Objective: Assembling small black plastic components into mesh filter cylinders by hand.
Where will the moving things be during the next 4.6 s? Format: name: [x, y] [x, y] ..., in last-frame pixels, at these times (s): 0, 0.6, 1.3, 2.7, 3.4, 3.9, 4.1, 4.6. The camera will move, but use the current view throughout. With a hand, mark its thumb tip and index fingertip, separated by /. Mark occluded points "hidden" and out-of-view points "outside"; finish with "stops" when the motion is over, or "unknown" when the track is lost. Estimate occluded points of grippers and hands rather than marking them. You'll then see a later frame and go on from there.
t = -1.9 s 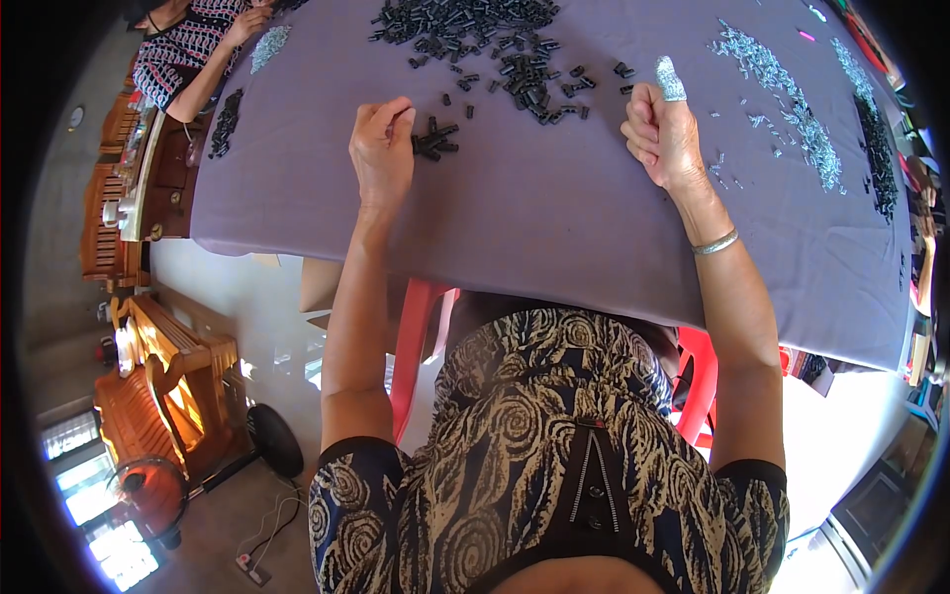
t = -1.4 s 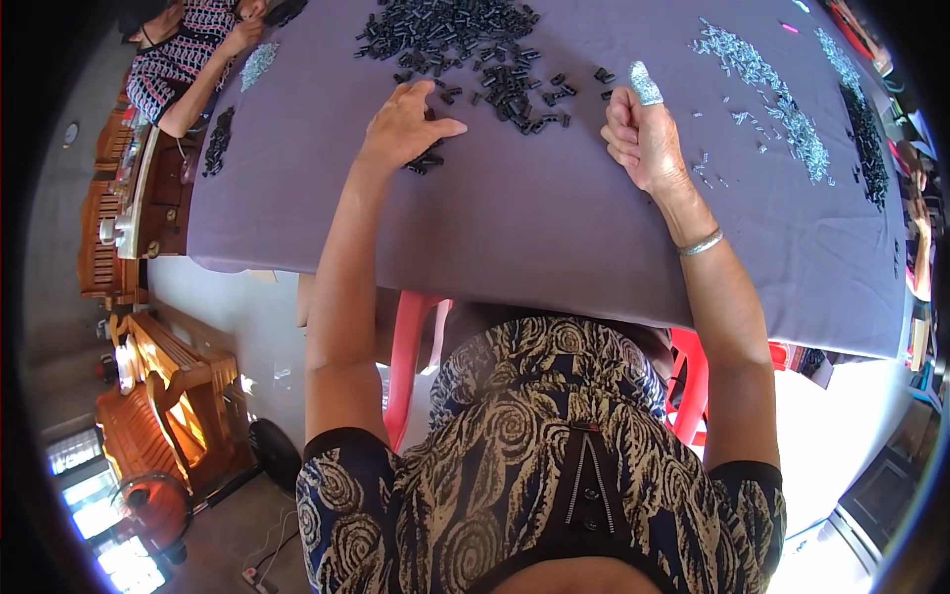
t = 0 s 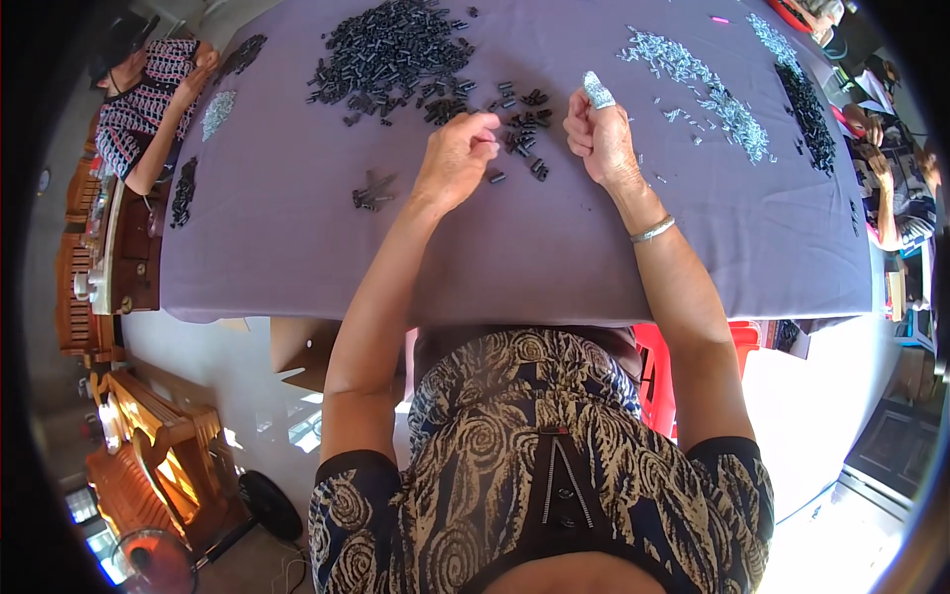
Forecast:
black plastic cylinder housing: hidden hidden [462, 140] [534, 174] [530, 162] [538, 167] stops
left hand: [491, 146]/[497, 124] [517, 179]/[521, 160] [468, 140]/[472, 134] [527, 172]/[534, 162] [521, 164]/[539, 163] [531, 173]/[545, 163] stops
right hand: [590, 78]/[581, 110] [673, 90]/[665, 97] [601, 153]/[587, 147] [542, 184]/[533, 160] [619, 176]/[617, 168] [573, 154]/[564, 151] [556, 153]/[549, 151] [547, 160]/[544, 156]

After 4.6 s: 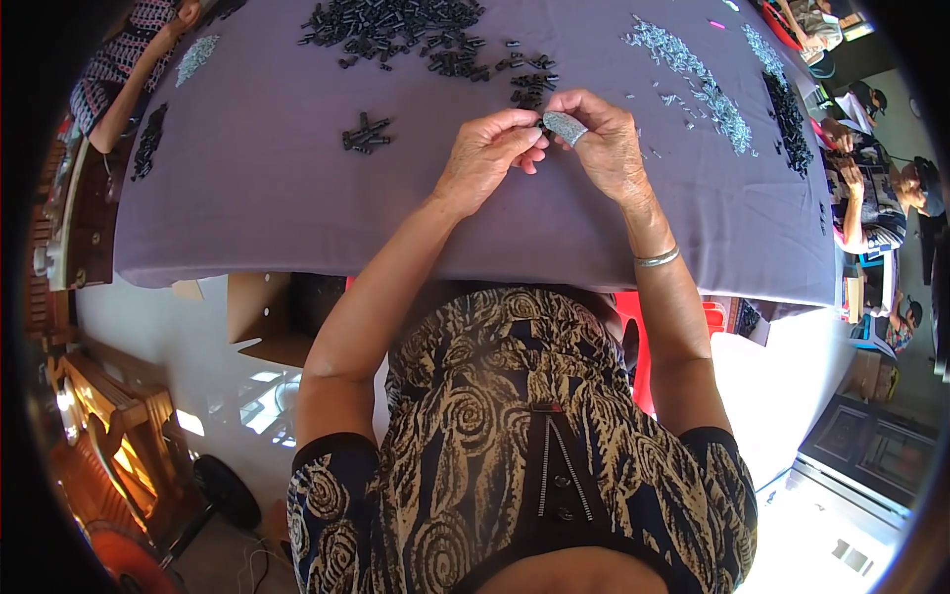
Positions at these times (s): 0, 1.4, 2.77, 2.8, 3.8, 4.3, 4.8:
black plastic cylinder housing: [542, 126] [529, 108] [530, 115] [528, 115] [525, 112] [485, 127] [481, 129]
left hand: [535, 129]/[543, 121] [520, 113]/[530, 107] [525, 119]/[537, 117] [524, 118]/[536, 117] [513, 107]/[528, 107] [459, 93]/[513, 96] [452, 93]/[504, 107]
right hand: [554, 119]/[552, 115] [594, 109]/[591, 100] [546, 114]/[538, 103] [544, 113]/[535, 102] [528, 128]/[530, 102] [468, 147]/[486, 125] [466, 147]/[481, 121]

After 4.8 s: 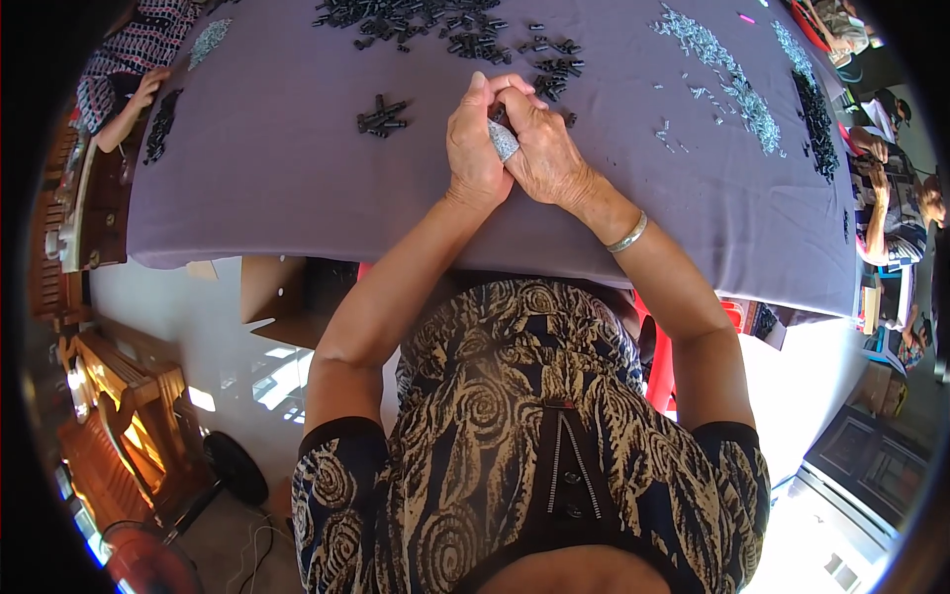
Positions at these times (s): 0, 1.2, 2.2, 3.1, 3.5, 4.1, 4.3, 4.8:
black plastic cylinder housing: [500, 114] [362, 104] hidden hidden hidden hidden hidden hidden
left hand: [470, 76]/[525, 92] [362, 102]/[355, 95] [564, 112]/[565, 104] [563, 115]/[574, 108] [572, 128]/[582, 117] [575, 128]/[578, 112] [573, 130]/[577, 114] [576, 132]/[576, 120]
right hand: [485, 133]/[501, 106] [623, 106]/[616, 92] [578, 123]/[581, 102] [678, 144]/[678, 134] [658, 142]/[661, 135] [588, 103]/[578, 98] [589, 102]/[577, 91] [574, 99]/[567, 96]

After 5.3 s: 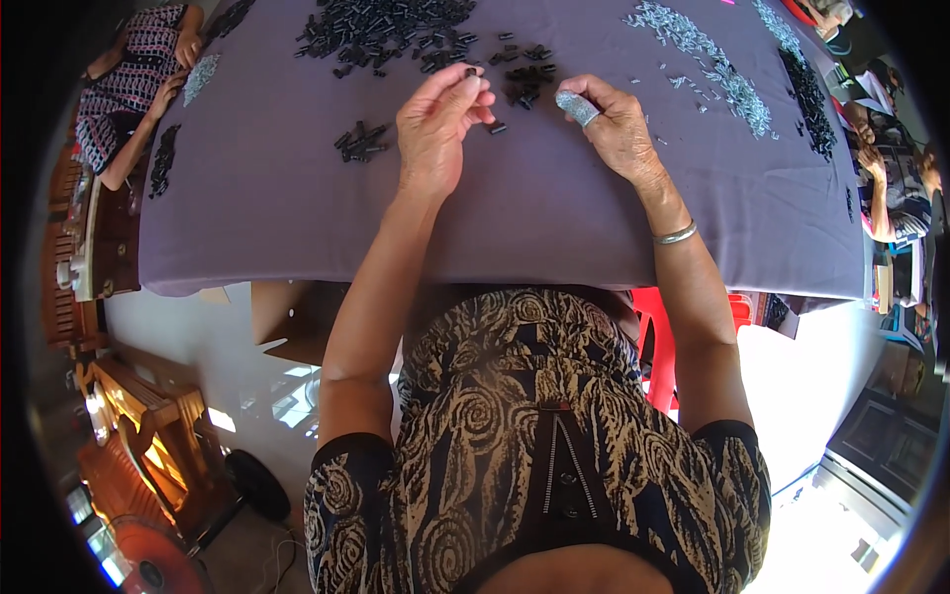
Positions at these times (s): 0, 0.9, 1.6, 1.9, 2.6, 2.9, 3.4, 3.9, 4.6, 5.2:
black plastic cylinder housing: [472, 73] [467, 87] [483, 92] [502, 99] [526, 117] [527, 118] [520, 117] [522, 111] [514, 130] [493, 146]
small black plastic cap: hidden hidden [511, 87] [530, 83] [531, 108] [531, 112] [522, 111] [525, 103] [518, 122] hidden
left hand: [471, 82]/[476, 68] [469, 93]/[469, 82] [482, 99]/[481, 85] [501, 107]/[503, 95] [527, 127]/[528, 115] [528, 129]/[529, 118] [524, 124]/[525, 115] [517, 117]/[521, 109] [487, 102]/[514, 102] [462, 102]/[515, 118]
right hand: [564, 98]/[561, 97] [548, 96]/[540, 86] [517, 95]/[523, 87] [542, 90]/[533, 86] [545, 107]/[530, 98] [542, 110]/[533, 103] [538, 112]/[523, 103] [519, 138]/[524, 93] [506, 149]/[519, 121] [483, 167]/[494, 136]

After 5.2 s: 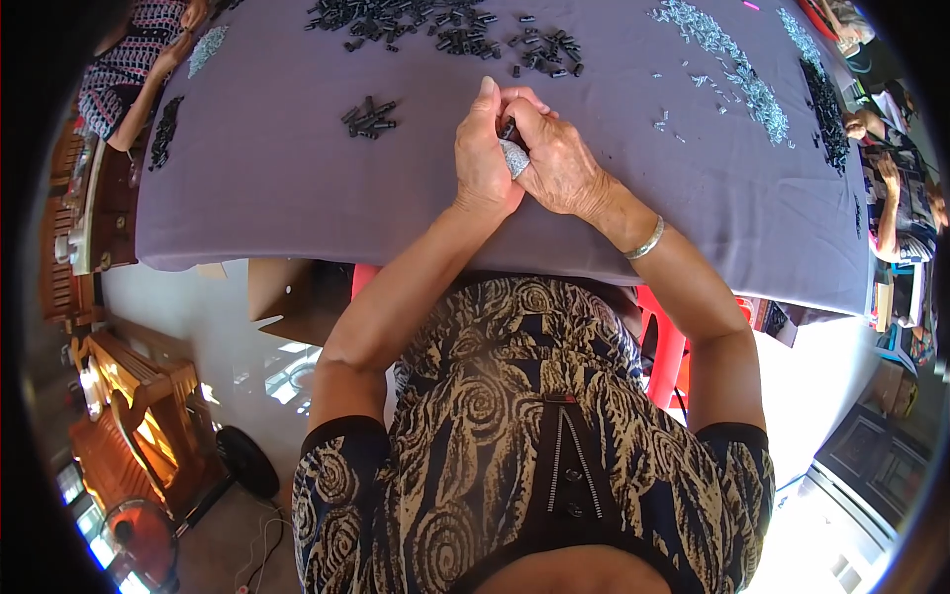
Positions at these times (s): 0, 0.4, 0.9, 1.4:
black plastic cylinder housing: [509, 129] [508, 125] [543, 105] [367, 101]
left hand: [481, 81]/[535, 102] [481, 77]/[532, 105] [541, 109]/[535, 106] [370, 109]/[360, 100]
right hand: [498, 150]/[510, 119] [502, 149]/[510, 119] [527, 125]/[551, 104] [547, 85]/[564, 80]

